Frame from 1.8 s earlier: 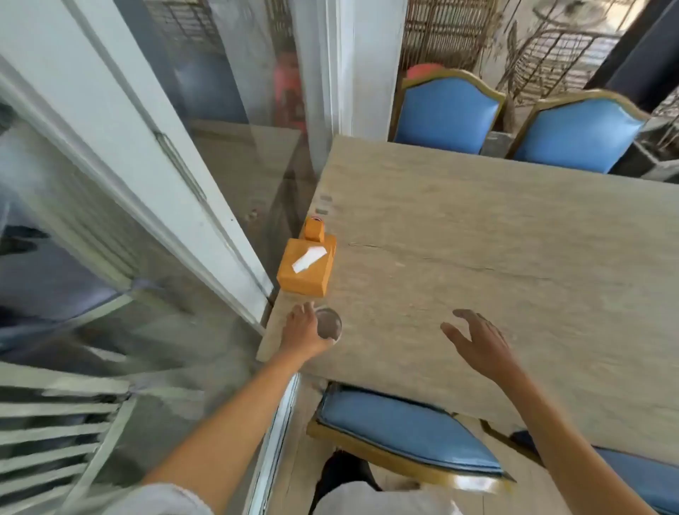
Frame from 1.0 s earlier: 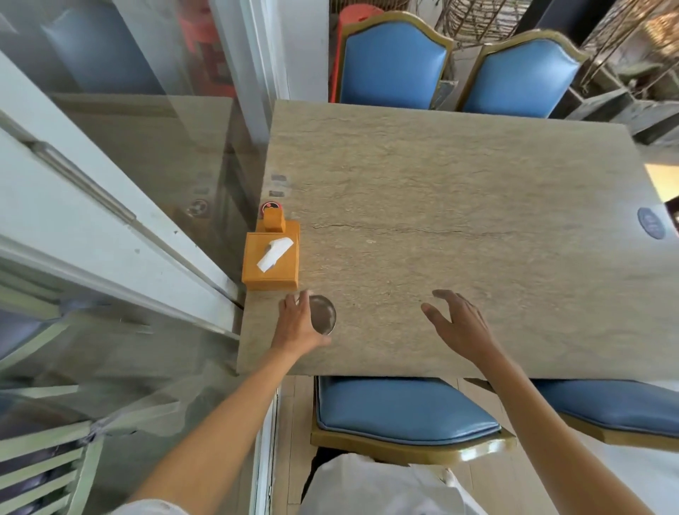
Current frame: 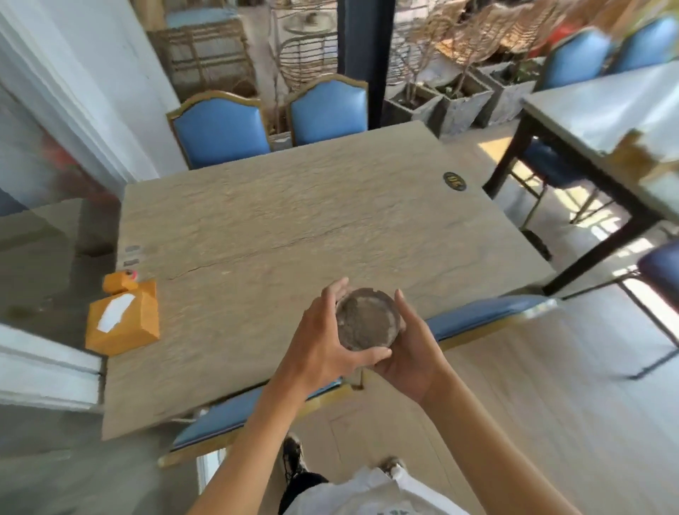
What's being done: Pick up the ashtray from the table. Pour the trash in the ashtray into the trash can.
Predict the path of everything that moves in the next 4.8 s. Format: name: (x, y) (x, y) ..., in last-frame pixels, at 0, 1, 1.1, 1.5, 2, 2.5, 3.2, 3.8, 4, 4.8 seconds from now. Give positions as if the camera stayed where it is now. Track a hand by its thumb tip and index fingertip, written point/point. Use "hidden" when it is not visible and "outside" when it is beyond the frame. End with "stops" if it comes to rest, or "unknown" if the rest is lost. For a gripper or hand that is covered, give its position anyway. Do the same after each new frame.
round glass ashtray: (367, 320) (650, 302) (665, 295) outside outside (613, 189) (541, 229) (522, 248) (519, 244) (520, 251)
left hand: (392, 353)/(346, 274) (573, 262)/(554, 251) (587, 255)/(568, 245) (627, 238)/(615, 229) (628, 231)/(611, 227) (561, 207)/(551, 211) (500, 250)/(501, 252) (493, 261)/(486, 266) stops
right hand: (395, 293)/(355, 311) outside/(623, 284) outside/(639, 278) outside outside/(672, 208) (621, 171)/(595, 191) (540, 216)/(530, 230) (513, 237)/(517, 252) (513, 239)/(520, 246) (512, 252)/(520, 249)

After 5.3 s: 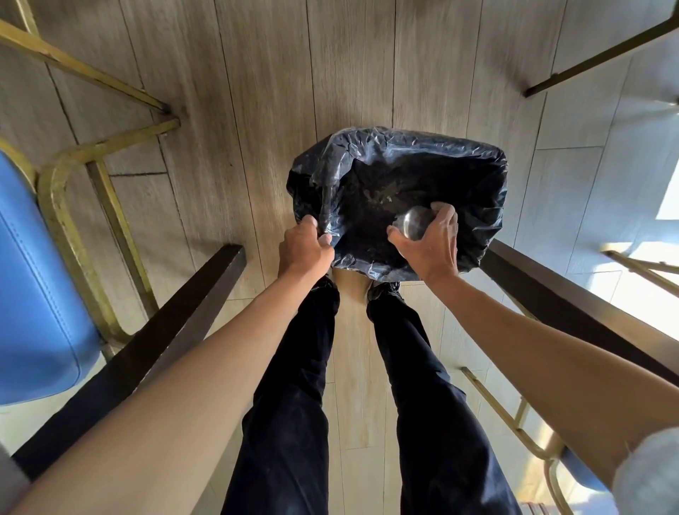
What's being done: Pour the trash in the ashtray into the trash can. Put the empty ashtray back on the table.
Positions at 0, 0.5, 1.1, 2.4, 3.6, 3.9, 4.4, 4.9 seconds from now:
round glass ashtray: (418, 224) (419, 227) (473, 259) hidden hidden hidden hidden hidden
left hand: (325, 233)/(315, 230) (326, 232)/(316, 227) (334, 261)/(329, 257) unknown
right hand: (388, 229)/(429, 210) (393, 237)/(432, 212) (479, 224)/(458, 228) unknown

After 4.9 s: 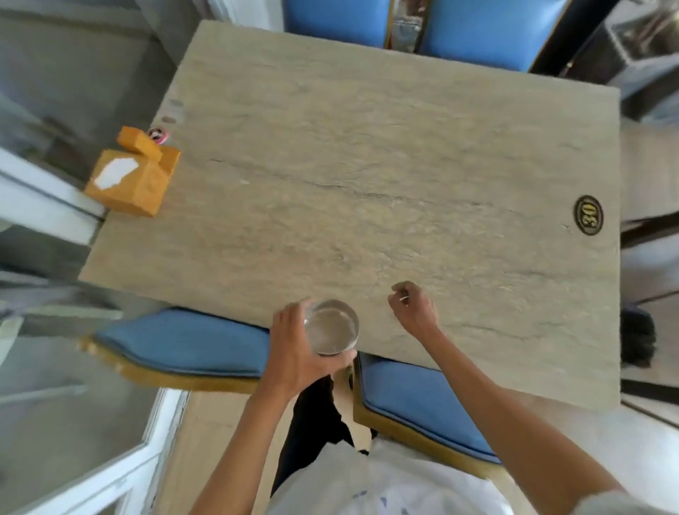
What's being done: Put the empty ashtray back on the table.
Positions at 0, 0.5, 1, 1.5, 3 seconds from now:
round glass ashtray: (331, 327) (319, 237) (337, 181) (346, 153) (348, 168)
left hand: (355, 356)/(317, 303) (333, 270)/(318, 231) (349, 215)/(334, 180) (357, 186)/(341, 152) (323, 255)/(305, 223)
right hand: (392, 297)/(393, 292) (362, 292)/(405, 258) (358, 288)/(403, 247) (359, 289)/(403, 248) (365, 298)/(397, 265)

